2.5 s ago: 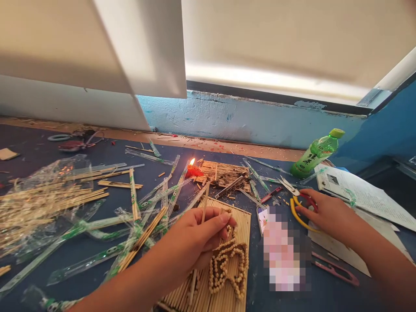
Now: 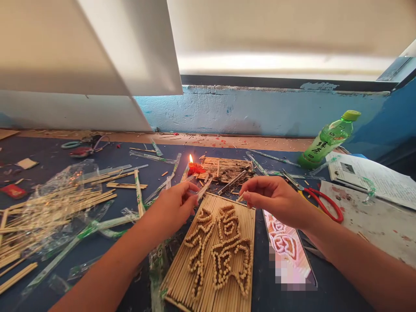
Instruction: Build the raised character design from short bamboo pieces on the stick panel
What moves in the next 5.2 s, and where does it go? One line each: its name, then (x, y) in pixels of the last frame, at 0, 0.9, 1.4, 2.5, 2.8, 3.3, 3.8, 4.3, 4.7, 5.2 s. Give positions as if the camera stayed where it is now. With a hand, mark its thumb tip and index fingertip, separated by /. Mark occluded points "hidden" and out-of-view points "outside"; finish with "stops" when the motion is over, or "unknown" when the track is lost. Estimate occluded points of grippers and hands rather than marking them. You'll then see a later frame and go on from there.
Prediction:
short bamboo pieces: (241, 197) (227, 208) (225, 211) (229, 211) (227, 210) (227, 214) (230, 217) (231, 219) (231, 216) (230, 215)
left hand: (202, 197)/(201, 195) (231, 217)/(235, 214) (233, 217)/(231, 224) (234, 212)/(235, 217) (235, 213)/(235, 219) (237, 219)/(239, 234) (240, 221)/(234, 232) (241, 225)/(236, 235) (241, 223)/(243, 236) (240, 223)/(242, 231)
right hand: (242, 197)/(241, 197) (231, 214)/(226, 211) (252, 216)/(241, 199) (232, 212)/(230, 209) (231, 213)/(228, 208) (233, 233)/(222, 203) (275, 233)/(251, 186) (251, 207)/(241, 193) (238, 227)/(225, 216) (234, 218)/(230, 215)

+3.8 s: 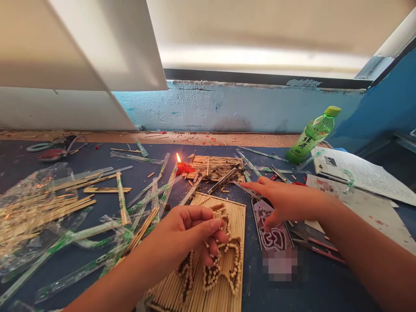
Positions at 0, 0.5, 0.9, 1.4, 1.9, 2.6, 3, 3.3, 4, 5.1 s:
short bamboo pieces: (218, 217) (219, 219) (218, 216) (218, 215) (216, 215) (206, 202) (209, 205) (210, 205) (213, 209) (213, 211)
translucent glue stick with burnt tip: (248, 191) (248, 191) (248, 191) (248, 191) (248, 191) (248, 191) (247, 184) (246, 179) (241, 167) (232, 151)
left hand: (228, 221)/(222, 232) (229, 224)/(224, 235) (228, 223)/(232, 235) (228, 223)/(230, 231) (226, 223)/(222, 228) (211, 207)/(212, 212) (216, 209)/(215, 214) (219, 211)/(216, 217) (221, 212)/(216, 220) (224, 215)/(217, 223)
right hand: (265, 228)/(241, 184) (240, 205)/(230, 191) (226, 226)/(212, 216) (222, 218)/(218, 215) (260, 168)/(257, 169) (261, 182)/(260, 183) (250, 187)/(251, 190) (246, 175)/(245, 178) (241, 169)/(237, 177) (232, 152)/(232, 155)

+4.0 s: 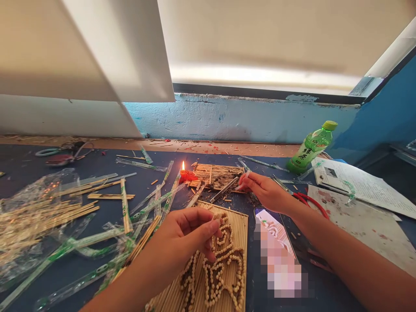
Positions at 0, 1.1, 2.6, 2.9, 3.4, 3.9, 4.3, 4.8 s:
short bamboo pieces: (217, 218) (217, 220) (177, 250) (169, 306) (175, 303) (172, 305) (163, 294) (164, 283)
translucent glue stick with burnt tip: (244, 177) (236, 162) (195, 165) stops
left hand: (225, 221)/(220, 229) (228, 224)/(221, 233) (180, 249)/(178, 260) (164, 311)/outside (166, 305)/outside (164, 297)/(173, 304) (164, 290)/(170, 303) (162, 281)/(165, 292)
right hand: (243, 178)/(239, 186) (235, 162)/(235, 165) (194, 167)/(195, 166) (195, 168)/(195, 166) (197, 167)/(197, 164) stops

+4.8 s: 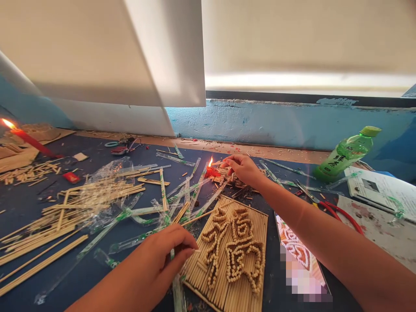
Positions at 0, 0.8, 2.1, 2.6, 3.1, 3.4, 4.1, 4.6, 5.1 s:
short bamboo pieces: (196, 250) (243, 211) stops
translucent glue stick with burnt tip: (220, 162) (269, 176) (263, 205) (263, 206) (262, 207) (267, 201) (265, 205) (263, 206) (271, 197)
left hand: (196, 248)/(197, 258) (242, 206)/(238, 211) (245, 208)/(240, 217) (243, 210)/(240, 219) stops
right hand: (222, 163)/(222, 161) (276, 175)/(273, 182) (272, 209)/(269, 207) (272, 209)/(269, 206) (270, 210)/(267, 207) (273, 205)/(271, 203) (274, 209)/(271, 207) (273, 210)/(271, 209) (278, 202)/(278, 200)

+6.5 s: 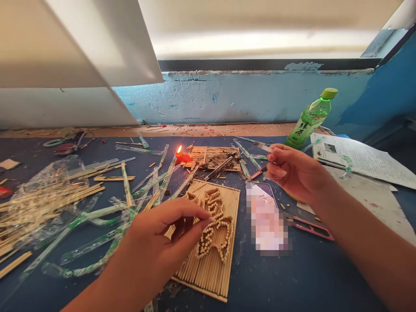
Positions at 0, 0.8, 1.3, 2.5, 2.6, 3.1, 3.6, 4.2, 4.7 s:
short bamboo pieces: (212, 218) (214, 226) hidden hidden hidden hidden hidden hidden hidden
translucent glue stick with burnt tip: (266, 148) (298, 124) (284, 133) (283, 134) (283, 134) stops
left hand: (204, 222)/(209, 226) (207, 226)/(214, 231) (216, 234)/(220, 245) (218, 230)/(221, 246) (219, 230)/(220, 247) (221, 231)/(223, 245) (220, 228)/(222, 245) (219, 228)/(220, 245) (213, 229)/(219, 243)
right hand: (272, 152)/(273, 154) (301, 131)/(298, 140) (290, 140)/(290, 146) (290, 142)/(293, 143) stops

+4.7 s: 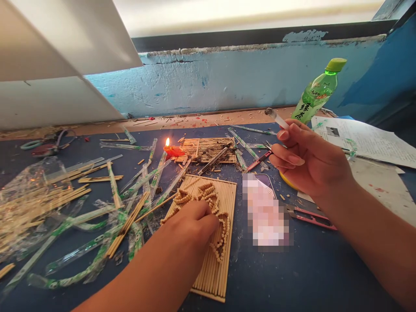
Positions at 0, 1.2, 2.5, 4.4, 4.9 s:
translucent glue stick with burnt tip: (278, 120) (277, 121) (276, 122) (266, 135) (266, 134)
left hand: (206, 228)/(214, 242) (207, 229)/(213, 247) (206, 237)/(217, 244) (183, 256)/(197, 258) (210, 254)/(219, 237)
right hand: (289, 128)/(291, 127) (286, 130)/(289, 127) (285, 130)/(286, 128) (274, 138)/(274, 137) (276, 139)/(273, 137)

